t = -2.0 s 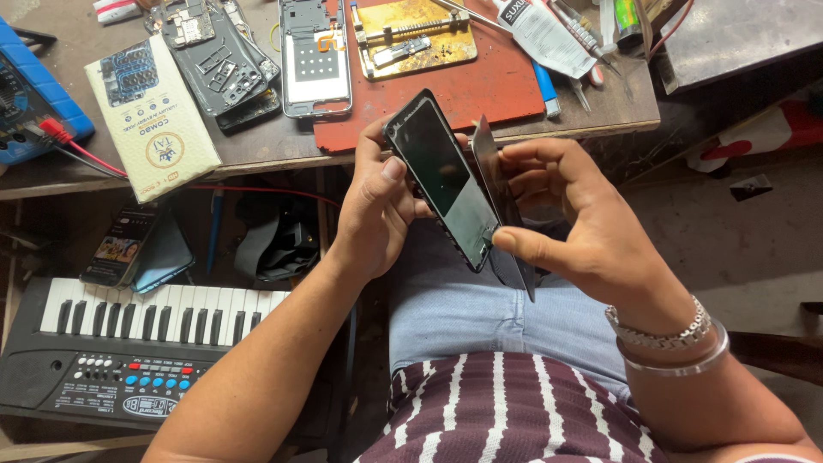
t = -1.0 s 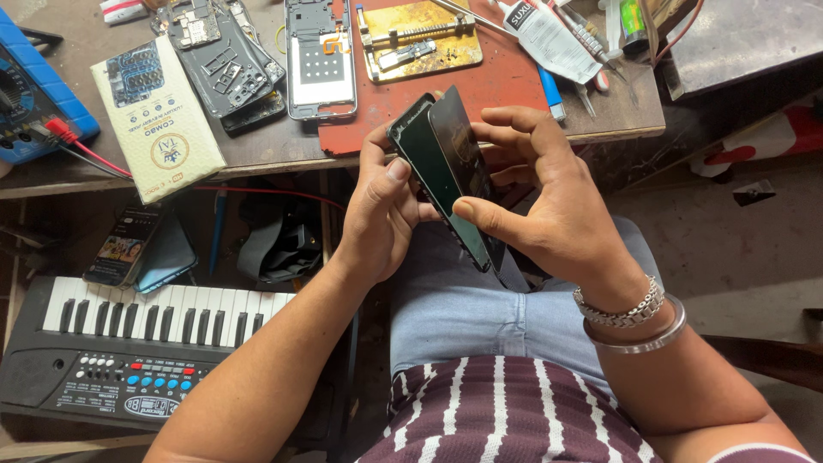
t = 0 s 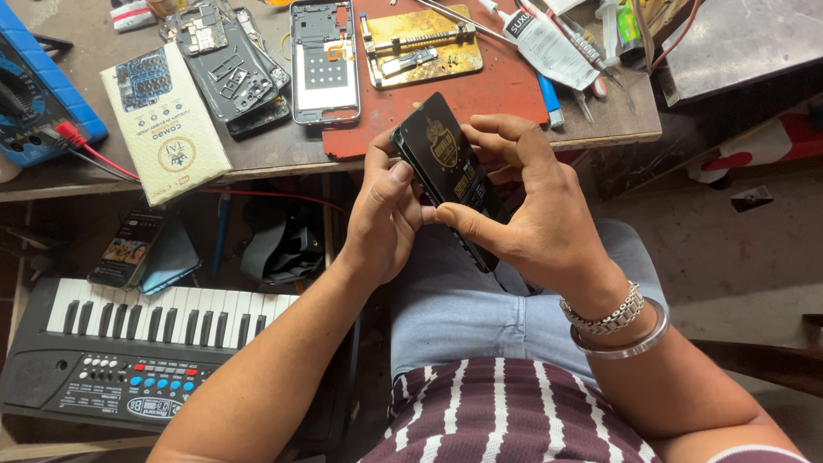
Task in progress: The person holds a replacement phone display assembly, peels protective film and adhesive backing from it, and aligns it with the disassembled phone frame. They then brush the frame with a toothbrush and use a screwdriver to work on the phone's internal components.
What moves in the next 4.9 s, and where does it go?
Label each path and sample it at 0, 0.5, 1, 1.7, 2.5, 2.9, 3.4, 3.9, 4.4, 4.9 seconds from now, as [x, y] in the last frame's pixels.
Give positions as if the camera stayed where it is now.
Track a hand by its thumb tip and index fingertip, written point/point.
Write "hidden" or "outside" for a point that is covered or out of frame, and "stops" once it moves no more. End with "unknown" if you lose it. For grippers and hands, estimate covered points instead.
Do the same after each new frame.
black replacement display with gold logo: [455, 177] [456, 177] [453, 180] [453, 179] [451, 181] [450, 181] [449, 182] [451, 186] [460, 212] [472, 206]
left hand: [399, 168]/[413, 130] [398, 169]/[412, 129] [398, 167]/[412, 127] [398, 168]/[412, 127] [401, 170]/[413, 131] [402, 172]/[413, 131] [404, 167]/[420, 140] [414, 177]/[417, 142] [438, 185]/[447, 166] [466, 221]/[459, 158]
right hand: [441, 216]/[477, 121] [445, 214]/[484, 122] [442, 216]/[478, 125] [441, 215]/[477, 126] [439, 215]/[474, 130] [436, 221]/[471, 132] [438, 219]/[462, 145] [431, 227]/[453, 169] [486, 166]/[497, 141] [504, 151]/[505, 139]

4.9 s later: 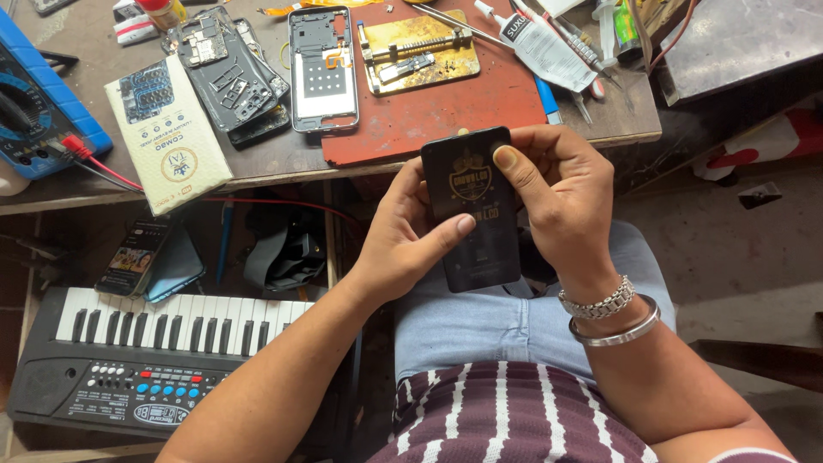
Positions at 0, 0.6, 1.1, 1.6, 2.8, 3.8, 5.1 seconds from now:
disassembled phone frame with battery: hidden hidden hidden hidden [434, 172] [452, 191] [468, 204]
black replacement display with gold logo: [472, 210] [430, 170] [434, 167] [441, 157] hidden hidden hidden
left hand: [466, 224]/[458, 161] [424, 178]/[403, 125] [423, 180]/[398, 131] [430, 178]/[401, 123] [405, 191]/[441, 146] [428, 222]/[455, 155] [453, 241]/[459, 156]
right hand: [503, 154]/[504, 141] [503, 221]/[496, 203] [480, 226]/[492, 201] [492, 216]/[506, 191] [478, 247]/[485, 207] [541, 207]/[554, 195] [467, 228]/[465, 168]

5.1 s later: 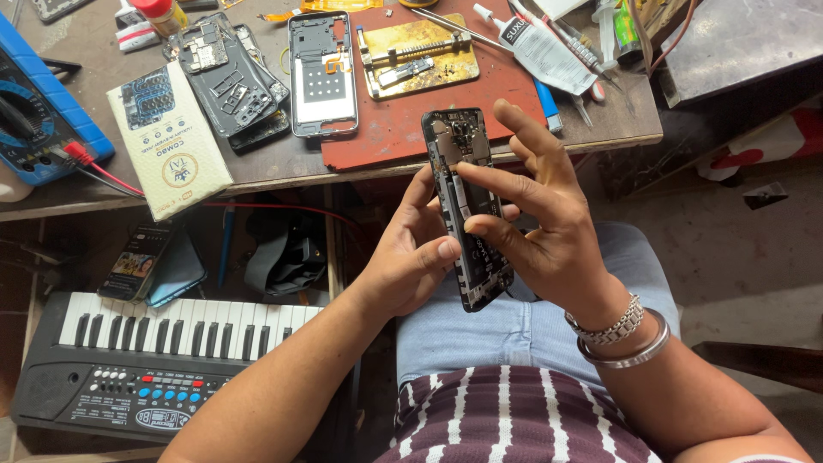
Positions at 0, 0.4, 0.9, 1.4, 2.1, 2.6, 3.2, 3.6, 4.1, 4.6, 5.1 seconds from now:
disassembled phone frame with battery: [468, 208] [471, 208] [473, 208] [472, 207] [465, 204] [463, 203] [462, 207] [459, 205] [455, 208] [442, 188] [425, 177]
left hand: [452, 246]/[459, 159] [453, 244]/[459, 156] [456, 243]/[459, 155] [456, 243]/[459, 154] [469, 239]/[450, 153] [471, 237]/[452, 159] [458, 240]/[454, 161] [455, 236]/[450, 160] [450, 238]/[446, 168] [408, 208]/[438, 148] [385, 196]/[426, 140]
right hand: [467, 232]/[465, 172] [468, 229]/[464, 171] [470, 234]/[464, 172] [469, 230]/[466, 170] [474, 221]/[463, 165] [472, 216]/[461, 168] [477, 229]/[465, 170] [463, 229]/[466, 166] [458, 226]/[453, 168] [508, 188]/[490, 153] [507, 225]/[500, 229]

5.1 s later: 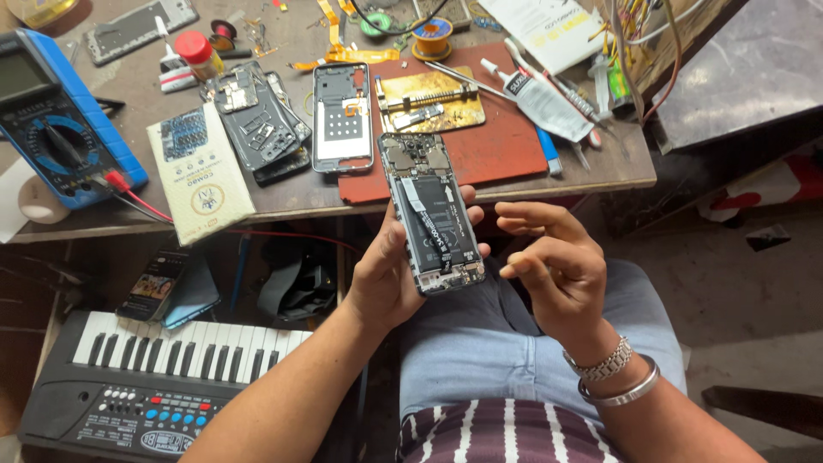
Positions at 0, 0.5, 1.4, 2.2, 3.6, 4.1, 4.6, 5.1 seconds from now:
disassembled phone frame with battery: [432, 211] [332, 164] [351, 166] [348, 164] [332, 150] [330, 153] [321, 155] [323, 156]
small black phone speaker module: [417, 116] [417, 116] [407, 122] [427, 138] [489, 106] [465, 130] [439, 157] [445, 157]
left hand: [394, 228]/[434, 176] [283, 190]/[343, 131] [307, 186]/[369, 136] [306, 183]/[365, 136] [278, 166]/[339, 117] [274, 169]/[332, 122] [279, 177]/[327, 126] [285, 182]/[332, 129]
right hand: [510, 258]/[503, 262] [500, 197]/[496, 182] [409, 107]/[400, 101] [431, 93]/[416, 89] [491, 115]/[483, 93] [495, 104]/[482, 100] [426, 149]/[430, 132] [549, 161]/[555, 148]

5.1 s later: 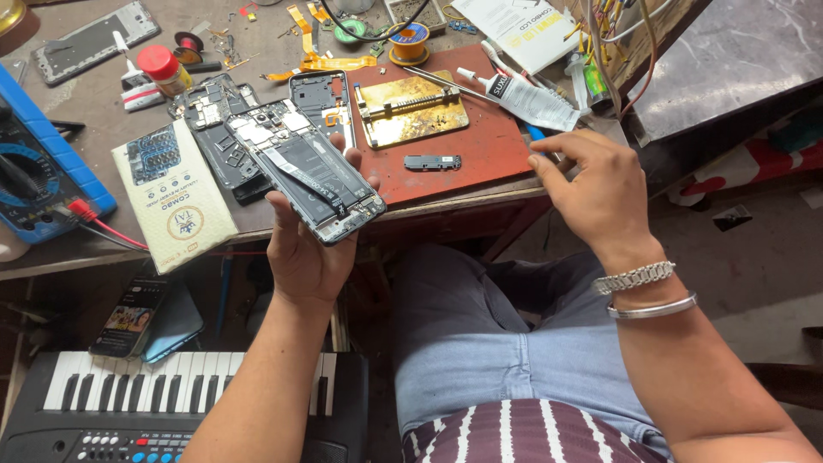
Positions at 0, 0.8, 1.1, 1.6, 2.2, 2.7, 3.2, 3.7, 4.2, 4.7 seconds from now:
white and pink toothbrush: [527, 80] [523, 70] [532, 55] [406, 213] [395, 224] [391, 225] [404, 218] [393, 233] [377, 242] [380, 239]
left hand: [269, 198]/[313, 139] [265, 191]/[309, 134] [255, 180]/[299, 131] [273, 179]/[316, 141] [269, 181]/[315, 145] stops
right hand: [532, 159]/[538, 146] [516, 75]/[524, 53] [562, 81]/[557, 59] [434, 247]/[428, 218] [427, 257]/[416, 226] [427, 260]/[412, 228] [444, 267]/[423, 240] [422, 268]/[420, 239] [417, 286]/[391, 259] [414, 282]/[403, 248]

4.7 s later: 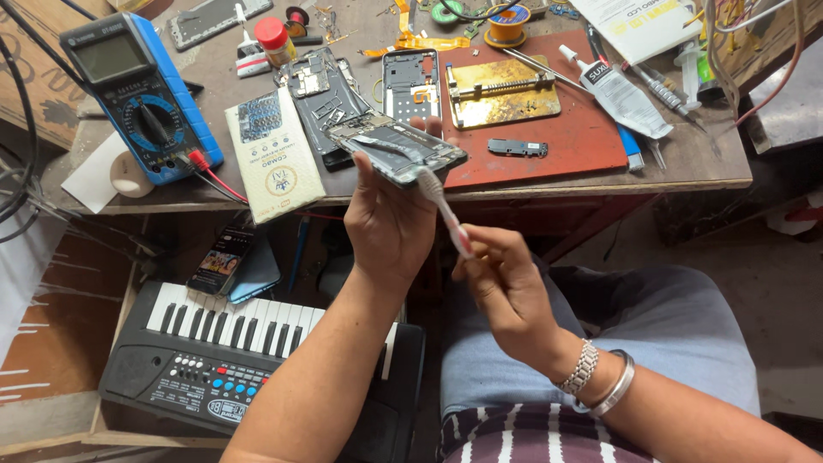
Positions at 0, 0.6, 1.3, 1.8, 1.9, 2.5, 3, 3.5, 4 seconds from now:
disassembled phone frame with battery: [395, 145] [394, 146] [384, 125] [419, 141] [421, 141] [432, 148] [418, 143] [442, 150] [444, 157]
white and pink toothbrush: [450, 220] [456, 213] [508, 212] [517, 230] [519, 236] [520, 242] [544, 234] [526, 242] [537, 295]
left hand: [353, 156]/[394, 124] [350, 157]/[393, 124] [396, 172]/[371, 105] [442, 208]/[405, 121] [442, 210]/[408, 124] [451, 215]/[422, 130] [437, 207]/[410, 124] [459, 225]/[428, 134] [460, 229]/[427, 137]
right hand: [476, 267]/[470, 233] [475, 260]/[472, 226] [572, 240]/[538, 209] [590, 248]/[546, 228] [591, 244]/[549, 221] [596, 258]/[544, 231] [576, 267]/[556, 246] [583, 263]/[551, 238] [580, 270]/[550, 247]

